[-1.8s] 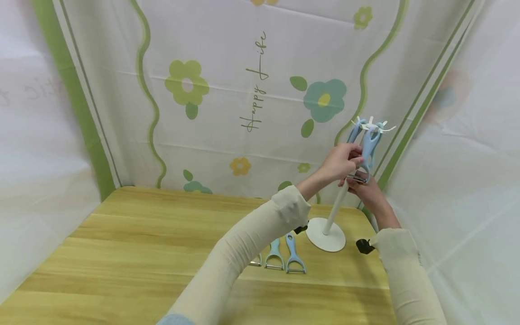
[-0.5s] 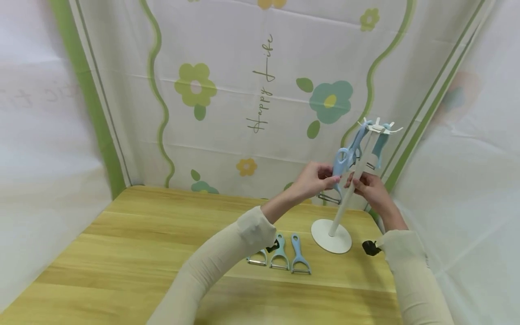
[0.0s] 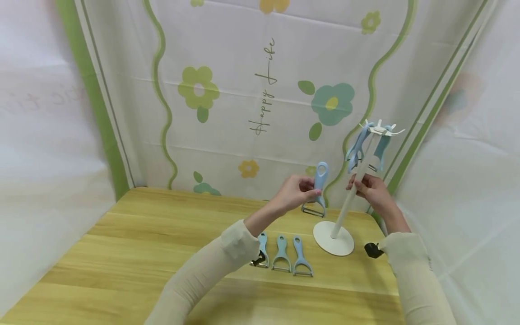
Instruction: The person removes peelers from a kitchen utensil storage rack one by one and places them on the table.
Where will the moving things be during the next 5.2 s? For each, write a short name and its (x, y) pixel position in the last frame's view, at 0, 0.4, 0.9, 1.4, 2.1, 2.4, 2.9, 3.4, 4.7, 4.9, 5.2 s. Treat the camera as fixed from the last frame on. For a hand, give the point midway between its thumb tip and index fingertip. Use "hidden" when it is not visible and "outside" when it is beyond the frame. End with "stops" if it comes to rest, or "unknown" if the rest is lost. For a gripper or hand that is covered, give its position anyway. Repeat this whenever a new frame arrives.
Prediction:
blue peeler: (318, 189) (309, 195) (296, 203) (283, 209) (265, 218) (261, 223) (250, 229) (243, 237) (241, 246) stops
left hand: (322, 193) (312, 199) (299, 207) (286, 213) (268, 222) (262, 226) (251, 231) (244, 239) (238, 246) stops

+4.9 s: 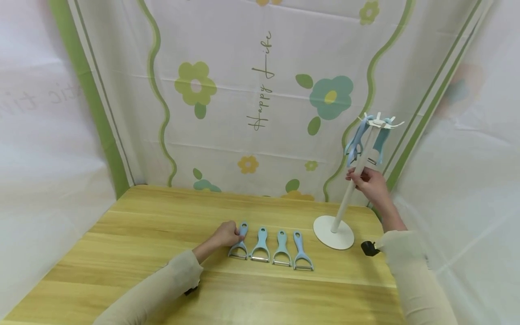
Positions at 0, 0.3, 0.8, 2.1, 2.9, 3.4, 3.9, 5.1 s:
left hand: (238, 241) (237, 241) (237, 239) (240, 232) (265, 220) (296, 207) (327, 188) (367, 144)

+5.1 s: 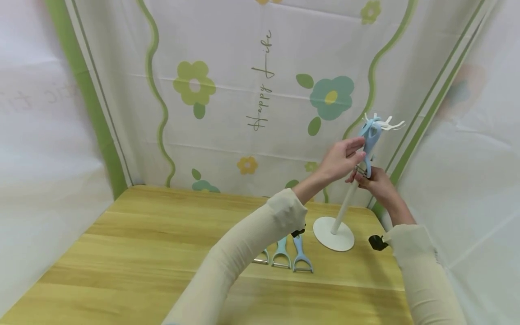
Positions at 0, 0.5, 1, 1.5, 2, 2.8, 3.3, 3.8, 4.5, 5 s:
blue peeler: (369, 149) (370, 150) (368, 148) (357, 144) (334, 155) (296, 182) (281, 193) (264, 203) (242, 217) (226, 226)
left hand: (368, 145) (372, 144) (374, 143) (362, 142) (339, 154) (301, 182) (285, 195) (268, 204) (243, 217) (228, 226)

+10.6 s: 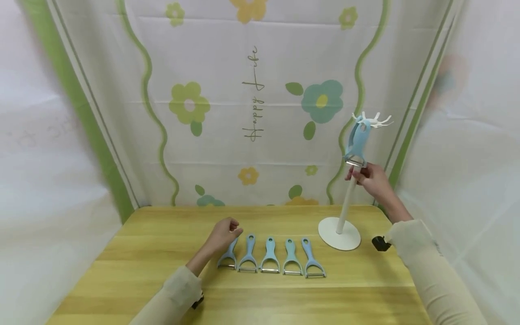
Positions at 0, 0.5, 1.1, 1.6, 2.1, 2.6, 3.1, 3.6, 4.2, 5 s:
light blue peeler: (358, 144) (358, 144) (358, 144) (358, 144) (358, 144) (358, 144) (360, 145) (359, 143) (343, 148) (325, 166)
left hand: (239, 230) (256, 218) (287, 203) (314, 186) (336, 167) (353, 148) (362, 140) (363, 142) (348, 149) (330, 168)

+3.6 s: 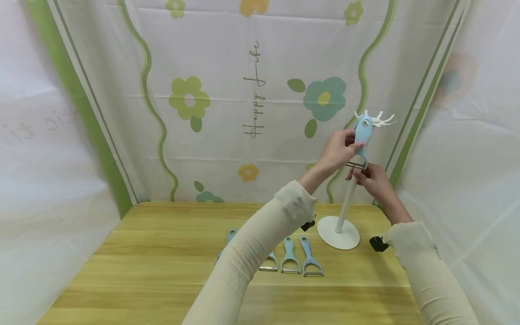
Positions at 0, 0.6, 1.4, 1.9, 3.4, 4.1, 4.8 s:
light blue peeler: (361, 142) (344, 147) (326, 164) (316, 174) (286, 189) (267, 199) (256, 207)
left hand: (365, 141) (349, 148) (331, 167) (320, 176) (289, 192) (269, 203) (258, 211)

